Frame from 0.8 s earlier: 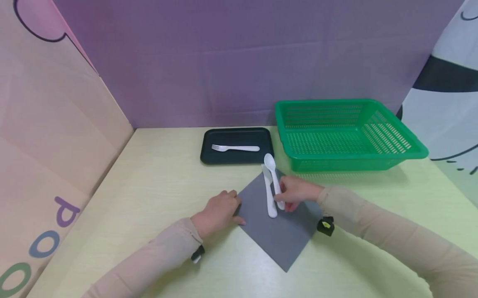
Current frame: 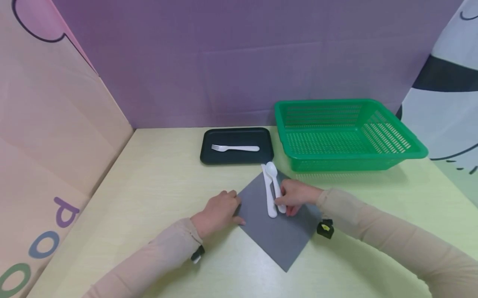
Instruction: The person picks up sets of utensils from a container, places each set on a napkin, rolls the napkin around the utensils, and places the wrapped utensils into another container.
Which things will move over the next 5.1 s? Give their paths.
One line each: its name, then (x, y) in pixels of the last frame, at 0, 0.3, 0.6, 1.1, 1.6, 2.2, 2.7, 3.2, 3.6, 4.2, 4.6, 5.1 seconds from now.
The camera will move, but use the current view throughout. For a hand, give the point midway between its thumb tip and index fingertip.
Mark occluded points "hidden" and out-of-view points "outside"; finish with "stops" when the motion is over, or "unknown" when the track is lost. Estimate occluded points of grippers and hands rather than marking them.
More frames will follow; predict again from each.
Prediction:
right hand: (279, 201) (279, 201) (279, 203) (279, 198) (279, 197) (280, 196) (272, 183) (255, 165) (253, 154) (251, 149) stops

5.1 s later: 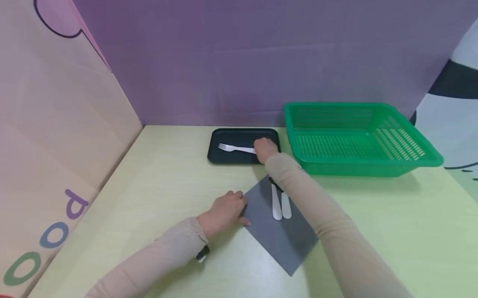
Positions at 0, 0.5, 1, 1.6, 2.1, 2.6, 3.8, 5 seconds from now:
white plastic fork: (242, 149) (243, 144) (244, 140) (246, 139) (251, 142) (260, 147) (294, 181) (294, 190)
right hand: (260, 150) (260, 147) (262, 147) (266, 150) (271, 156) (280, 167) (301, 203) (296, 207)

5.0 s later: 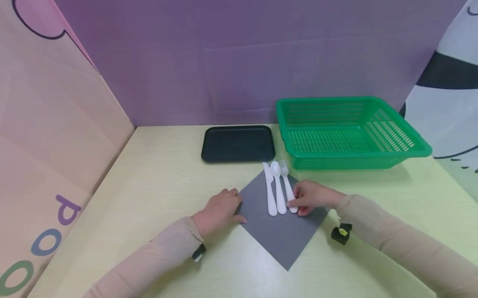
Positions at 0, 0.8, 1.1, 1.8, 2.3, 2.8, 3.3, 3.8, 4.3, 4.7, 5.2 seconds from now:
white plastic fork: (288, 186) (284, 188) (284, 188) (281, 169) stops
gray napkin: (282, 216) (282, 216) (282, 216) (282, 216) (281, 216) (280, 215) (279, 206) (279, 197) stops
left hand: (243, 214) (243, 214) (244, 213) (251, 222) (253, 222) (256, 225) (255, 213) (253, 207) (252, 204) (257, 201) (265, 204)
right hand: (291, 203) (290, 202) (292, 202) (308, 232) (306, 230) (304, 222) (303, 218) (307, 205) (304, 205) (301, 202) (295, 202)

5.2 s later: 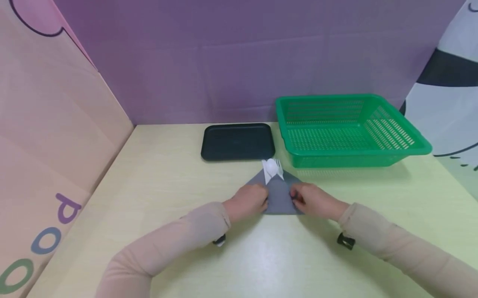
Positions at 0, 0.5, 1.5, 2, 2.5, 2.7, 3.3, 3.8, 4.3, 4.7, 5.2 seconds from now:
left hand: (265, 202) (272, 198) (283, 201) (281, 200) (279, 201) (275, 201) (272, 194) (267, 200) stops
right hand: (294, 201) (295, 204) (317, 200) (312, 195) (289, 197) (283, 198) (277, 199) (280, 199) (277, 201) (274, 200) (269, 202)

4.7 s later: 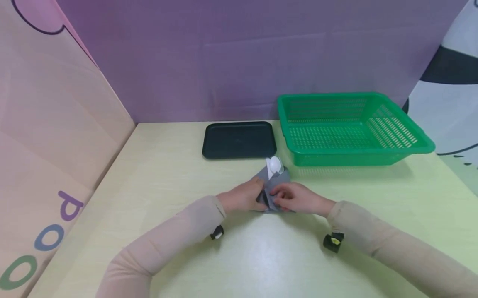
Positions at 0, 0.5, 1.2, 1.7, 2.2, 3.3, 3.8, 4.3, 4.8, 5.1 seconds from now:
gray napkin: (273, 190) (272, 191) (268, 192) (265, 193) (266, 191) (282, 191) (284, 190) stops
left hand: (267, 200) (265, 198) (260, 192) (239, 194) (254, 189) (287, 188) (288, 190) (286, 197) stops
right hand: (275, 199) (270, 201) (273, 202) (273, 202) (272, 202) (280, 190) (287, 191) (294, 193) (299, 196) (300, 198)

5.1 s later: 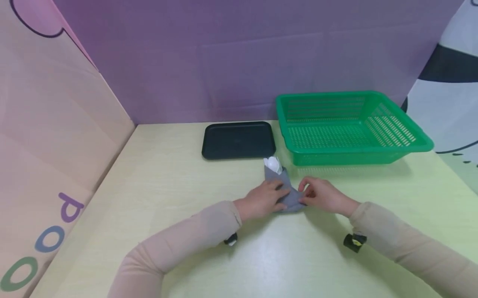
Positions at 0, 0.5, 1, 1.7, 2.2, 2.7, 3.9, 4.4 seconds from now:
white plastic spoon: (274, 164) (274, 164) (274, 164) (272, 165) (274, 161) (268, 144) (277, 131) (278, 128)
white plastic fork: hidden hidden hidden hidden hidden (274, 140) (285, 127) (286, 123)
white plastic knife: (267, 162) (267, 162) (266, 162) (264, 162) (266, 157) (257, 139) (263, 126) (264, 122)
gray napkin: (287, 192) (283, 187) (283, 190) (279, 189) (275, 190) (271, 176) (276, 165) (277, 162)
left hand: (289, 198) (290, 201) (288, 198) (271, 187) (277, 191) (273, 172) (276, 162) (279, 169)
right hand: (300, 197) (291, 199) (289, 198) (290, 200) (285, 202) (284, 189) (286, 178) (288, 175)

